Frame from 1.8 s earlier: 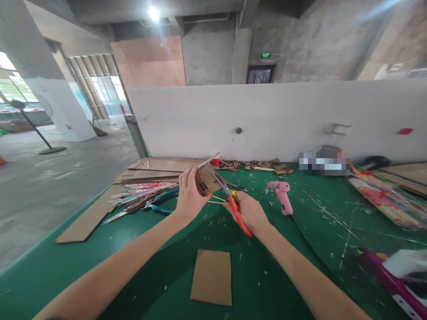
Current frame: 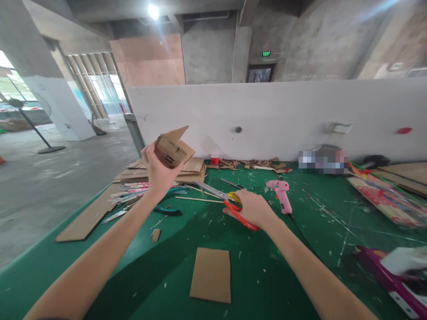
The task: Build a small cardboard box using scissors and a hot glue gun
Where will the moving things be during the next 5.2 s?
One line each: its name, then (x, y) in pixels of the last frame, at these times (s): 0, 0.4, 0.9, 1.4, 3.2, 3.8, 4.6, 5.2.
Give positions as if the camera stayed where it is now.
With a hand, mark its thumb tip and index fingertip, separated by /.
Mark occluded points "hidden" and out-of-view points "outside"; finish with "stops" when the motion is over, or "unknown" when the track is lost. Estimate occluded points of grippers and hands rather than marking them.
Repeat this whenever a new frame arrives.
partly built cardboard box: (173, 150) (184, 156) (188, 158) (190, 161) (209, 159) (234, 171) (229, 166) (223, 166)
scissors with red and yellow handles: (226, 199) (223, 209) (225, 198) (238, 224) stops
left hand: (182, 163)/(158, 141) (190, 171)/(172, 146) (191, 172)/(175, 147) (193, 175)/(178, 150) (208, 181)/(186, 155) (230, 206)/(206, 177) (211, 199)/(218, 181) (212, 200)/(218, 184)
right hand: (225, 210)/(236, 204) (225, 219)/(232, 209) (230, 207)/(236, 204) (201, 213)/(197, 204) (379, 189)/(347, 183) (230, 190)/(231, 187) (237, 193)/(235, 188) (237, 193)/(237, 191)

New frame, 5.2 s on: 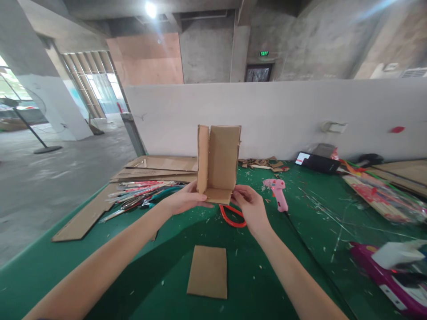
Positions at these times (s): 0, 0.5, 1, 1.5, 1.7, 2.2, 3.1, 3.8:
partly built cardboard box: (219, 164) (227, 173) (223, 176) (223, 177) (224, 176) (230, 173) stops
left hand: (208, 198)/(214, 182) (219, 204)/(220, 189) (222, 203)/(219, 192) (223, 206)/(220, 194) (221, 205)/(220, 194) (218, 207)/(218, 203) (215, 211)/(218, 196) (217, 204)/(216, 198)
right hand: (233, 191)/(233, 189) (231, 196)/(231, 195) (229, 198)/(229, 198) (228, 200)/(228, 198) (229, 199)/(229, 196) (229, 197)/(231, 197) (229, 200)/(233, 196) (233, 196)/(238, 193)

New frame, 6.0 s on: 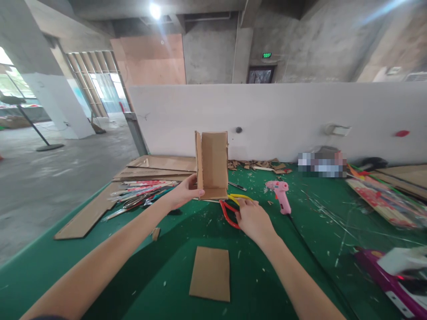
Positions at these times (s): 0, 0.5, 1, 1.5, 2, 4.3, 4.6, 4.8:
partly built cardboard box: (212, 165) (203, 159) (192, 155) (194, 156) (193, 156) (191, 152) stops
scissors with red and yellow handles: (226, 202) (236, 187) (236, 189) (235, 191) (234, 191) hidden (231, 190) (232, 190)
left hand: (205, 192)/(208, 176) (202, 185)/(203, 173) (191, 173)/(196, 168) (194, 175)/(197, 168) (193, 174)/(199, 166) (190, 175)/(196, 165) stops

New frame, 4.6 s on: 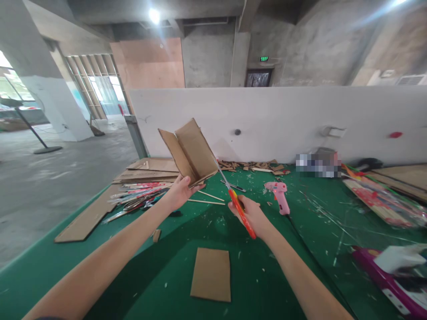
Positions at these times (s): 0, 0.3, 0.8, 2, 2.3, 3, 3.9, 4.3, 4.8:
partly built cardboard box: (191, 153) (191, 153) (192, 155) (194, 153) (197, 154) (204, 156) (209, 162) (209, 163) (204, 166)
right hand: (228, 204)/(235, 209) (229, 204)/(236, 209) (229, 204)/(238, 211) (221, 195)/(228, 204) (222, 197)/(230, 205) (229, 195)/(235, 206) (227, 200)/(231, 205) stops

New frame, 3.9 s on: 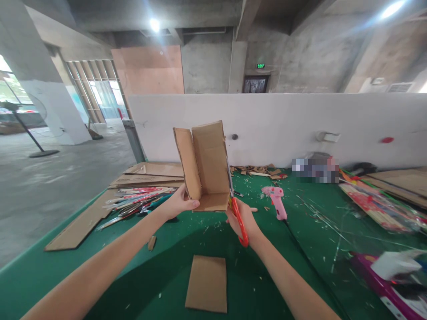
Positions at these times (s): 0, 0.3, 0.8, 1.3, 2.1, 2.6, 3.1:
partly built cardboard box: (206, 167) (205, 168) (200, 171) (196, 181) (190, 179) (191, 182) (195, 184)
scissors with red and yellow handles: (234, 199) (234, 200) (233, 201) (228, 204) (222, 199) stops
left hand: (198, 204)/(202, 183) (199, 207)/(203, 186) (190, 208)/(200, 187) (183, 192)/(193, 174) (179, 186)/(190, 176) (180, 189)/(189, 174) (182, 192)/(193, 179)
right hand: (224, 205)/(227, 211) (227, 204)/(232, 213) (225, 205)/(233, 216) (220, 215)/(221, 213) (219, 206)/(221, 213) (210, 204)/(211, 200) (215, 208)/(212, 206)

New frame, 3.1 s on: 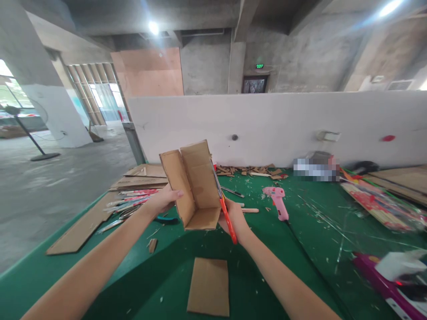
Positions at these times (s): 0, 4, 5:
partly built cardboard box: (195, 186) (204, 193) (205, 192)
left hand: (182, 194)/(193, 180) (197, 214)/(202, 183) (196, 216)/(200, 187)
right hand: (216, 209)/(213, 207) (219, 223)/(215, 204) unknown

